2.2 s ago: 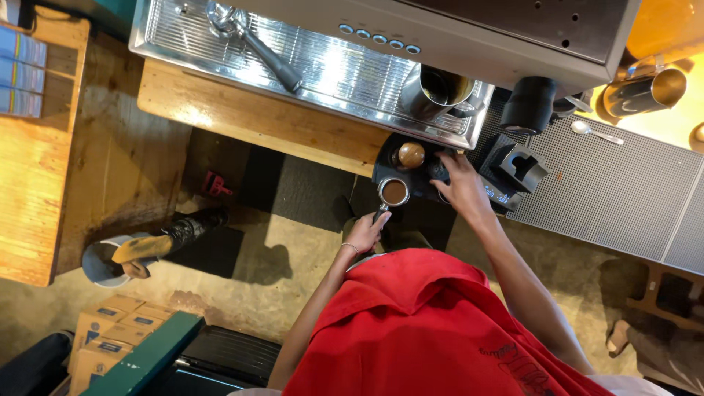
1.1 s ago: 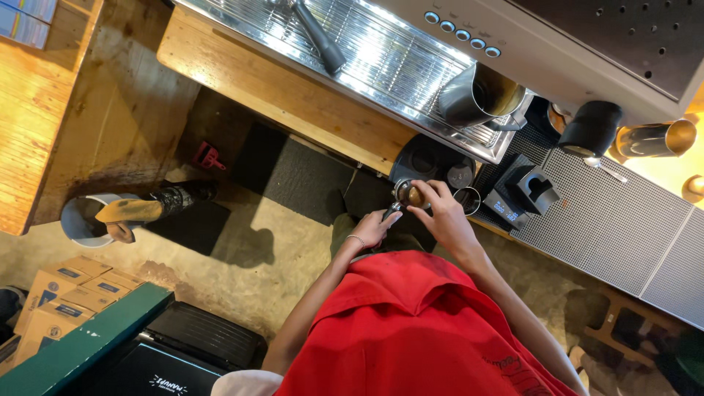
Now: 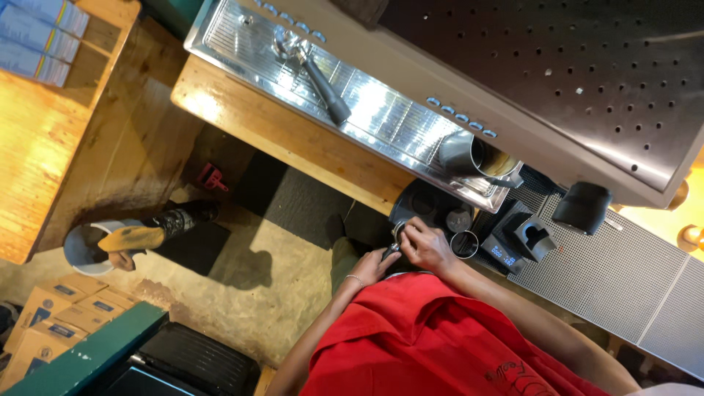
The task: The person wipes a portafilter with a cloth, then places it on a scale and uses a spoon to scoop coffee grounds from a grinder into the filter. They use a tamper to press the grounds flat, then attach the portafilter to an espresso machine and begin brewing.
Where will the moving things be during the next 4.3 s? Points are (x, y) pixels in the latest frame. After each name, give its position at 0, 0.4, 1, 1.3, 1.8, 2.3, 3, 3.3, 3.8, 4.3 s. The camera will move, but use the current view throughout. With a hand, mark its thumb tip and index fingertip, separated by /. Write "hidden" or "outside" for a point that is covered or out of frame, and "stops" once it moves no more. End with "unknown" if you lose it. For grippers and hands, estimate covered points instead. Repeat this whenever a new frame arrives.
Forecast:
black-handled portafilter: (396, 242) (395, 244) (400, 243) (405, 245) (390, 271) (365, 237) (336, 221) (343, 221) (354, 213) (385, 187)
wooden-handled tamper: (407, 233) (408, 239) (417, 244) (431, 210) (438, 206) stops
left hand: (398, 251)/(391, 261) (401, 252)/(391, 264) (404, 262)/(394, 273) (409, 274)/(398, 277) (406, 291)/(392, 294) (353, 263)/(340, 261) (309, 236)/(297, 226) (314, 240)/(303, 231) (343, 230)/(323, 228) (368, 183)/(365, 213)
right hand: (401, 235)/(406, 241) (400, 237)/(409, 243) (424, 256)/(422, 231) (435, 224)/(434, 200) (386, 242)/(389, 237) (372, 267)/(365, 226) (332, 247)/(341, 205) (372, 243)/(380, 224) (382, 179)/(370, 182) (361, 203)/(363, 189)

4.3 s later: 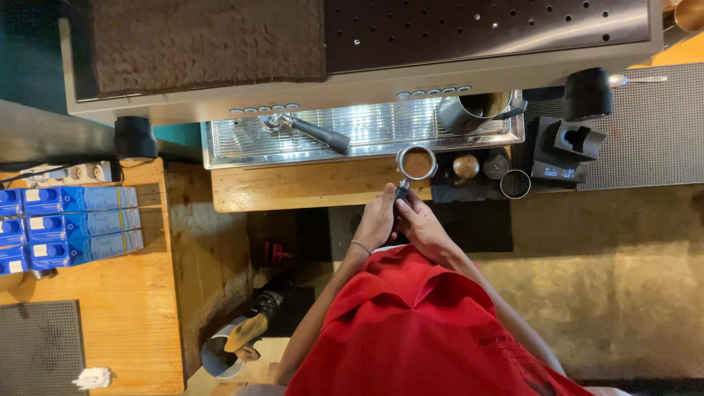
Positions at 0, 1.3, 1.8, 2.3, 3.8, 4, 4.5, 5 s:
black-handled portafilter: (409, 178) (377, 132) (397, 135) stops
left hand: (391, 184)/(405, 209) (346, 172)/(377, 181) (380, 171)/(395, 176) (436, 173)/(443, 172) (417, 111)/(404, 124) (417, 96)/(402, 118) (400, 106)/(391, 121) (335, 170)/(343, 177)
right hand: (397, 203)/(393, 191) (402, 101)/(384, 98) (420, 116)/(396, 123) (518, 130)/(527, 120) (448, 112)/(451, 99) (450, 119)/(457, 103) (442, 137)/(445, 122) (387, 167)/(385, 157)

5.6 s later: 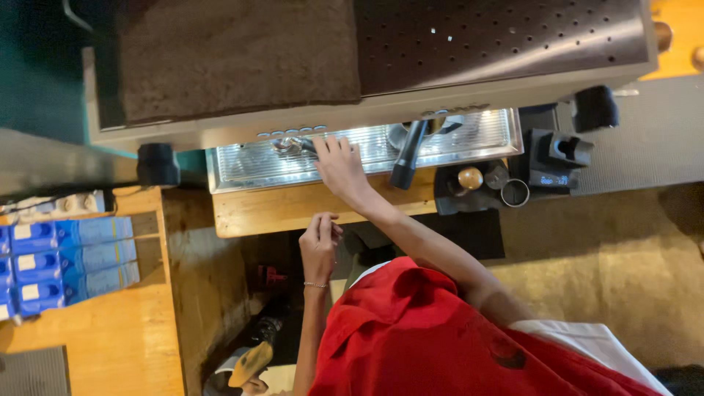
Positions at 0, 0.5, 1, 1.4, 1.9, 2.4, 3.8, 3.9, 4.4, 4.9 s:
black-handled portafilter: (310, 146) (365, 198) (525, 205) (613, 174) (625, 144) (607, 145) (621, 139) stops
metal dosing ring: (515, 192) (515, 192) (515, 192) (516, 192) (518, 191) (502, 194) (594, 132) stops
left hand: (326, 215)/(338, 220) (374, 228)/(378, 226) (508, 220)/(507, 218) (589, 181)/(584, 180) (566, 195)/(561, 175) (514, 210)/(529, 175) (618, 148)/(603, 110) (606, 155)/(587, 120) (583, 168)/(564, 140) (581, 165)/(565, 138)
right hand: (318, 163)/(317, 141) (385, 219)/(388, 198) (526, 228)/(537, 214) (611, 194)/(621, 182) (627, 154)/(618, 159) (612, 150)/(609, 158) (593, 191)/(588, 176) (597, 186)/(595, 171) (619, 163)/(614, 153) (635, 153)/(627, 144)

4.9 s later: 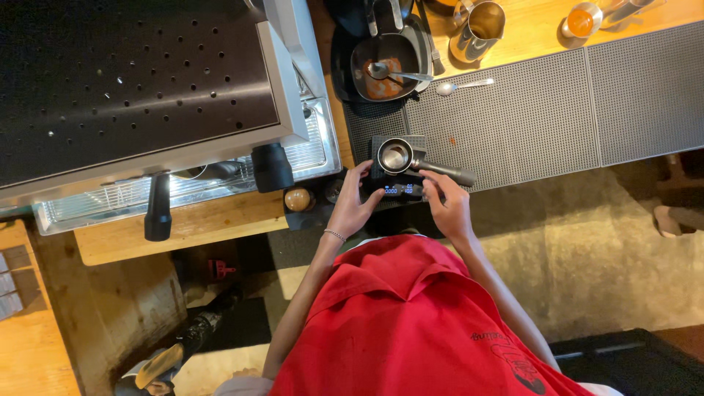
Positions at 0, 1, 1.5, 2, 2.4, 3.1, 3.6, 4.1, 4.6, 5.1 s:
black-handled portafilter: (417, 164) (416, 161) (412, 153) (396, 48) (385, 27) (384, 28) (386, 29) stops
metal dosing ring: (395, 155) (395, 154) (394, 141) (390, 18) outside stops
left hand: (383, 192)/(371, 162) (381, 176)/(374, 151) (359, 147)/(365, 132) (372, 103)/(376, 93) (376, 102)/(378, 91) (377, 94)/(379, 83) (377, 107)/(380, 96) (378, 132)/(383, 121) (374, 165)/(380, 153) (376, 174)/(382, 163)
right hand: (426, 181)/(420, 172) (424, 178)/(435, 161) (429, 170)/(432, 155) (396, 79)/(404, 77) (383, 53)/(390, 51) (381, 50)/(390, 49) (383, 54)/(389, 51) (399, 91)/(407, 80) (407, 148)/(411, 134) (407, 161)/(408, 150)

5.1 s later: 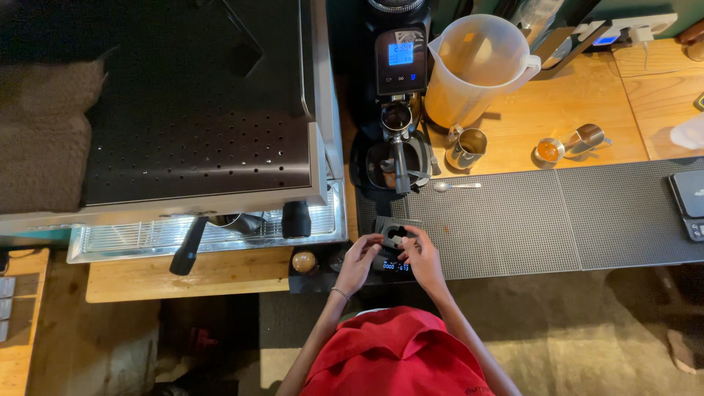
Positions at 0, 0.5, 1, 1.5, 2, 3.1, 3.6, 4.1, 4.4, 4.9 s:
left hand: (377, 246)/(383, 237) (379, 255)/(384, 245) (364, 273)/(368, 262) (322, 284)/(327, 273) (277, 297)/(285, 287) (281, 287)/(288, 277) stops
right hand: (404, 238)/(406, 229) (406, 249)/(405, 239) (387, 262)/(386, 250) (348, 273)/(347, 264) (301, 291)/(300, 284) (307, 278)/(305, 272) stops

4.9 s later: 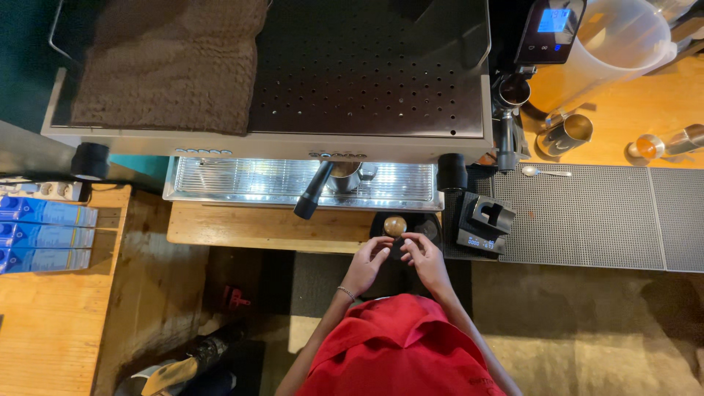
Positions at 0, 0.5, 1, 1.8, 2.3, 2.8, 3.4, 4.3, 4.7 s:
left hand: (388, 249)/(395, 240) (390, 252)/(396, 243) (392, 256)/(398, 246) (400, 257)/(407, 247) (433, 253)/(442, 245) (471, 248)/(481, 242) (452, 245)/(460, 239) (379, 250)/(385, 240) (376, 249)/(381, 240)
right hand: (407, 241)/(402, 237) (409, 244)/(404, 239) (409, 247)/(404, 243) (418, 252)/(413, 247) (458, 252)/(451, 244) (494, 254)/(488, 245) (473, 246)/(467, 236) (398, 243)/(392, 236) (397, 244)/(391, 239)

